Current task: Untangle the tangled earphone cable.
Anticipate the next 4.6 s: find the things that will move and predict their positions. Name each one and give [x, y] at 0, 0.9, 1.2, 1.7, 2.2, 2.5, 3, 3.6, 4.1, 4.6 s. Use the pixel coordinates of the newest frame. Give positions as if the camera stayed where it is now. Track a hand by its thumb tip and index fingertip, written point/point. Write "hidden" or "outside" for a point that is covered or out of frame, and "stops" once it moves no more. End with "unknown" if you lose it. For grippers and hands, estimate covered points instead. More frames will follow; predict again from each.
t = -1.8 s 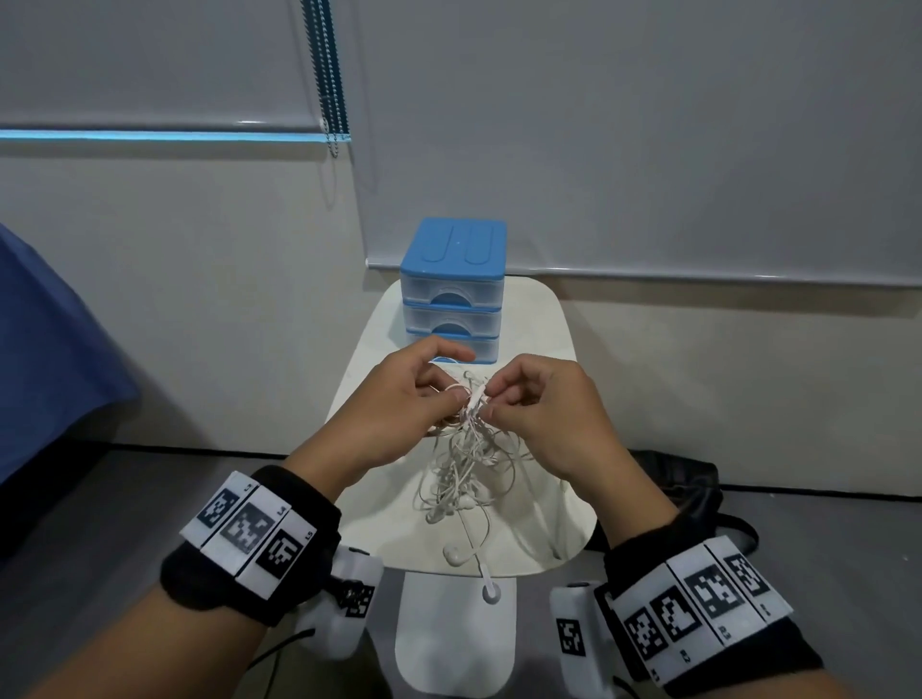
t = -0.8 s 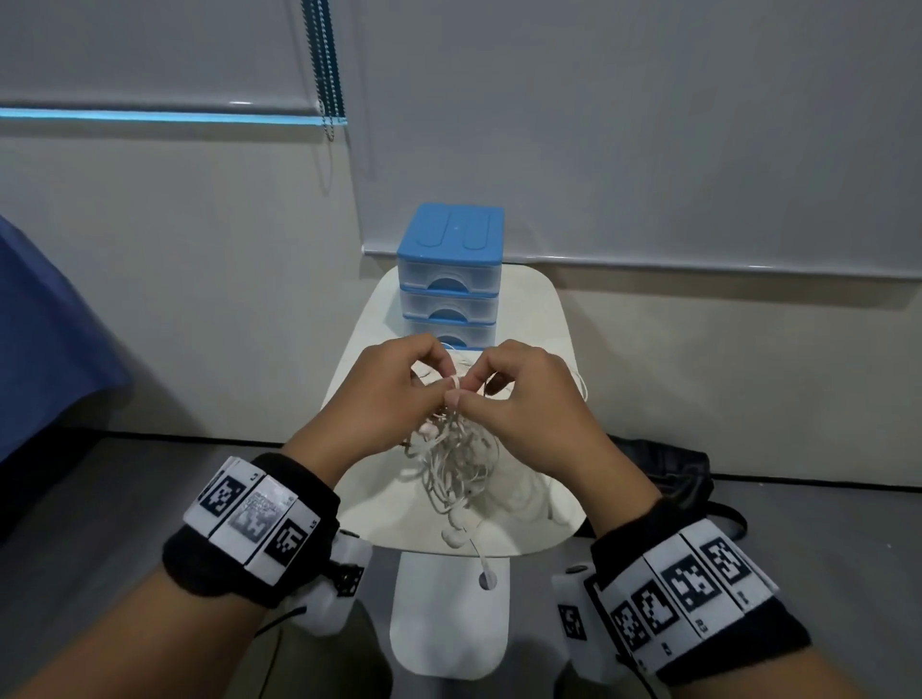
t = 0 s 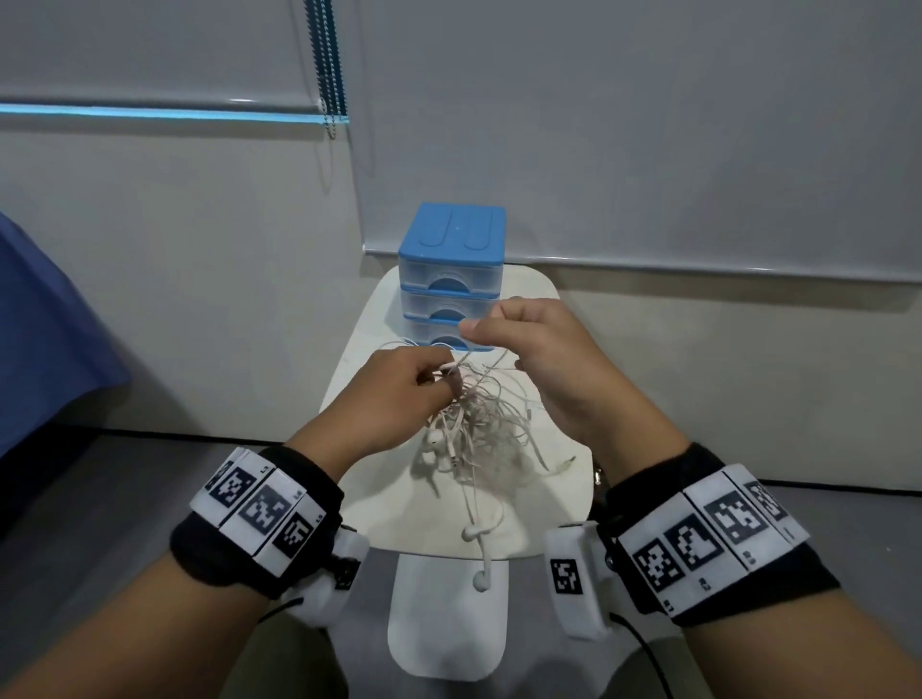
tangled white earphone cables: [464, 418] [449, 414] [449, 413] [453, 402] [422, 396] [439, 408] [440, 428] [423, 437] [434, 441] [442, 443]
left hand: [459, 375]/[448, 393] [442, 362]/[412, 391] [458, 366]/[426, 390] [449, 363]/[436, 376] [432, 345]/[413, 364] [450, 381]/[427, 376] [432, 440]/[419, 416] [413, 392]/[426, 408] [424, 422]/[423, 431] [430, 420]/[420, 427]
right hand: [455, 330]/[490, 346] [559, 245]/[560, 277] [601, 213]/[592, 291] [490, 318]/[512, 329] [435, 408]/[455, 434] [509, 270]/[480, 300] [551, 397]/[583, 440] [448, 465]/[471, 462] [466, 473]/[476, 467] [468, 470]/[472, 468]

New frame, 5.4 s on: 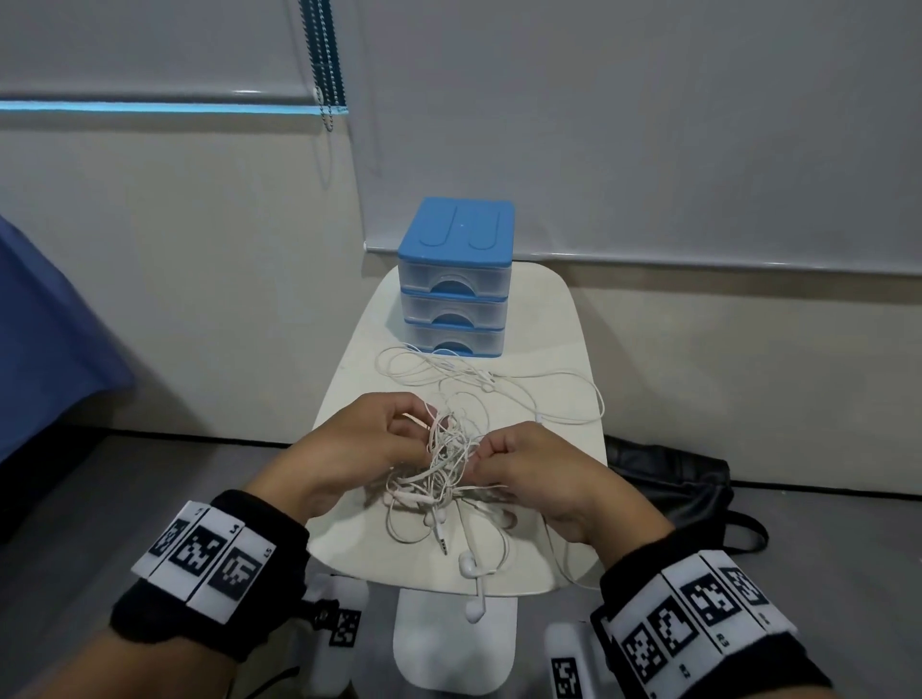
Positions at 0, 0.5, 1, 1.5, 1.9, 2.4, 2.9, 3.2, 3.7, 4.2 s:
tangled white earphone cables: [439, 466] [443, 476] [440, 446] [420, 449] [472, 437] [474, 428] [447, 416] [444, 447] [430, 470] [445, 472]
left hand: [425, 472]/[438, 439] [435, 449]/[435, 428] [426, 410]/[428, 402] [432, 371]/[430, 356] [480, 415]/[478, 393] [452, 404]/[443, 411] [425, 378]/[420, 380] [427, 403]/[422, 403] [432, 391]/[428, 405] [458, 452]/[460, 426]
right hand: [459, 478]/[468, 478] [460, 474]/[465, 466] [484, 400]/[485, 397] [421, 401]/[446, 416] [449, 304]/[448, 320] [481, 287]/[476, 289] [496, 438]/[520, 460] [489, 236]/[475, 279] [585, 255]/[616, 279] [526, 360]/[567, 410]

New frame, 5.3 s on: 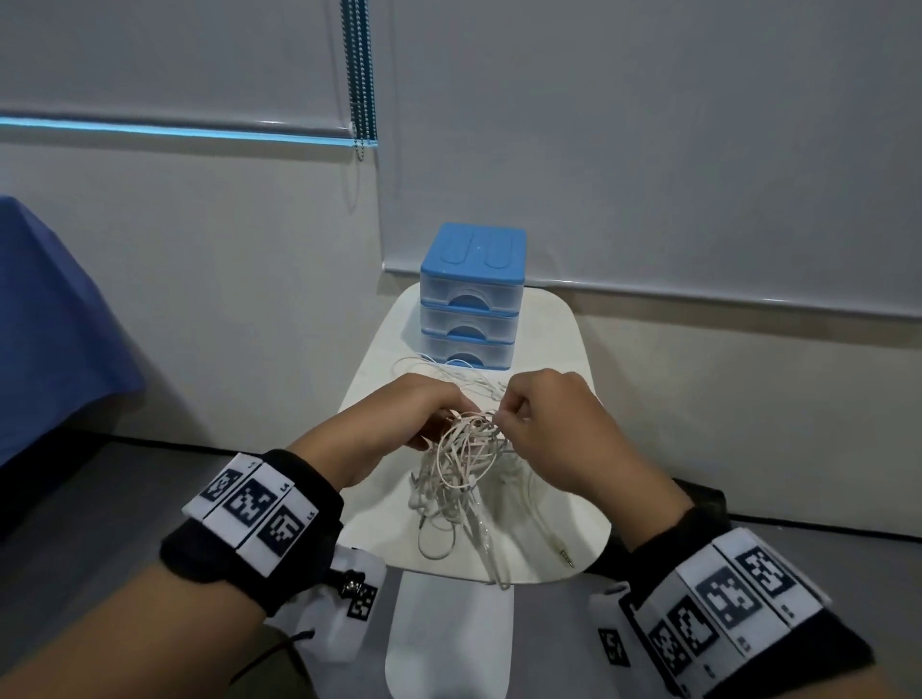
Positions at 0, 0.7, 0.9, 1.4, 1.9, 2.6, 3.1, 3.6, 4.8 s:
tangled white earphone cables: [461, 461] [468, 505] [467, 509] [465, 509] [466, 509] [471, 491] [481, 462] [492, 444] [467, 462]
left hand: [472, 408]/[480, 427] [471, 458]/[486, 463] [472, 457]/[487, 467] [476, 467]/[478, 473] [486, 460]/[475, 469] [473, 413]/[472, 429] [506, 403]/[509, 397] [486, 407]/[518, 389] [486, 390]/[454, 420]
right hand: [503, 412]/[506, 425] [508, 473]/[503, 470] [504, 473]/[501, 469] [494, 462]/[500, 461] [494, 462]/[497, 468] [483, 442]/[494, 453] [463, 361]/[470, 379] [486, 317]/[476, 296] [475, 388]/[492, 375]

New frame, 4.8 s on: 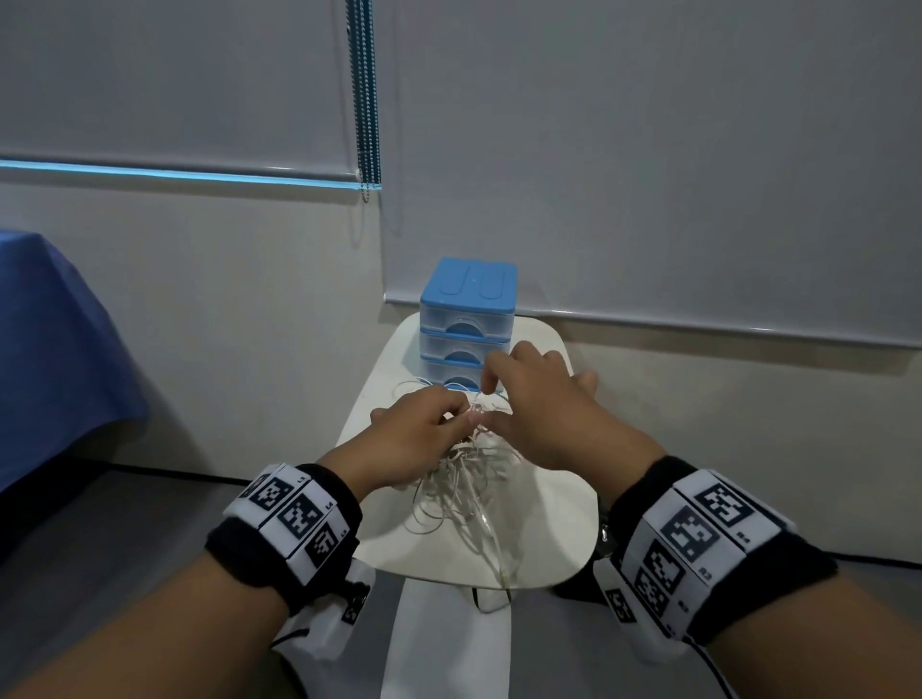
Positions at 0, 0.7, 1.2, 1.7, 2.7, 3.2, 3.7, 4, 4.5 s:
tangled white earphone cables: [464, 473] [474, 475] [456, 480] [453, 489] [457, 496] [448, 486] [454, 459] [450, 463] [459, 468]
left hand: [481, 407]/[452, 434] [487, 433]/[479, 442] [472, 438]/[471, 438] [452, 444]/[466, 431] [455, 456]/[451, 461] [453, 428]/[448, 438] [461, 383]/[458, 401] [453, 421]/[461, 396] [450, 461]/[463, 467]
right hand: [470, 405]/[486, 393] [545, 257]/[545, 281] [624, 270]/[614, 279] [505, 413]/[520, 401] [492, 466]/[486, 469] [503, 475]/[487, 470] [497, 471]/[494, 469] [488, 472]/[481, 468] [482, 473]/[488, 467]

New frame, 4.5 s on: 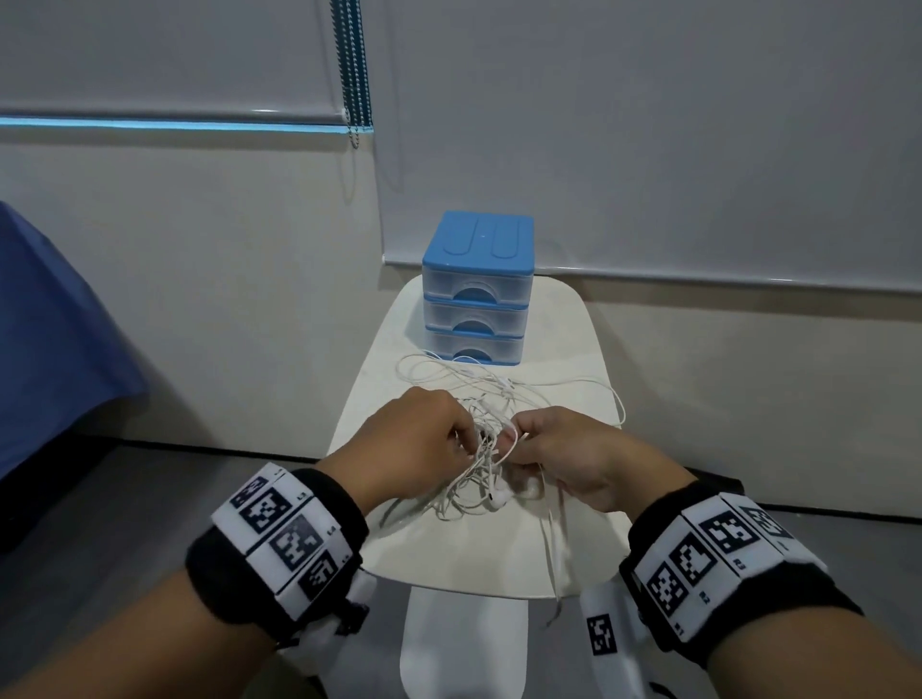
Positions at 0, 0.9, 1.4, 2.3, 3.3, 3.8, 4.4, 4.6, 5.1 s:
tangled white earphone cables: [473, 458] [495, 465] [463, 464] [483, 422] [483, 457] [465, 472] [469, 470] [472, 475] [509, 471]
left hand: [462, 451]/[477, 457] [501, 442]/[501, 436] [478, 393]/[480, 399] [490, 375]/[503, 379] [484, 417]/[484, 432] [486, 425]/[484, 426] [413, 400]/[414, 421] [421, 505]/[414, 529] [466, 453]/[498, 459]
right hand: [499, 462]/[505, 456] [500, 447]/[510, 453] [485, 425]/[484, 417] [577, 243]/[592, 261] [625, 63]/[603, 97] [556, 365]/[562, 330] [512, 420]/[504, 433] [511, 433]/[505, 447] [519, 447]/[522, 460]

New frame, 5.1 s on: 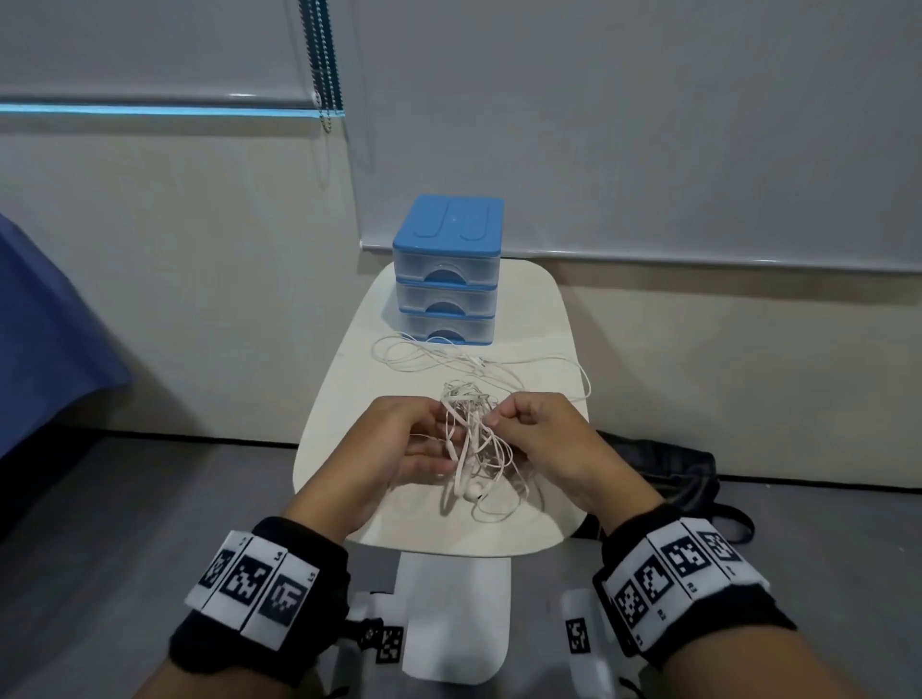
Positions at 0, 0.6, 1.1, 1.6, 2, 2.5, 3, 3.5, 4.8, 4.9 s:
tangled white earphone cables: [475, 442] [471, 434] [478, 438] [486, 439] [481, 430] [468, 408] [466, 407] [469, 389] [448, 407] [452, 411]
left hand: [433, 425]/[464, 431] [463, 412]/[458, 419] [475, 445]/[469, 421] [489, 422]/[484, 417] [473, 411]/[470, 407] [404, 384]/[422, 366] [473, 350]/[477, 370] [473, 351]/[480, 359] [415, 384]/[432, 374] [413, 387]/[427, 378]
right hand: [486, 420]/[488, 431] [487, 426]/[484, 434] [495, 435]/[494, 423] [492, 431]/[504, 414] [516, 371]/[514, 387] [489, 318]/[492, 324] [513, 262]/[514, 316] [469, 294]/[464, 337] [540, 358]/[541, 348] [509, 398]/[504, 413]

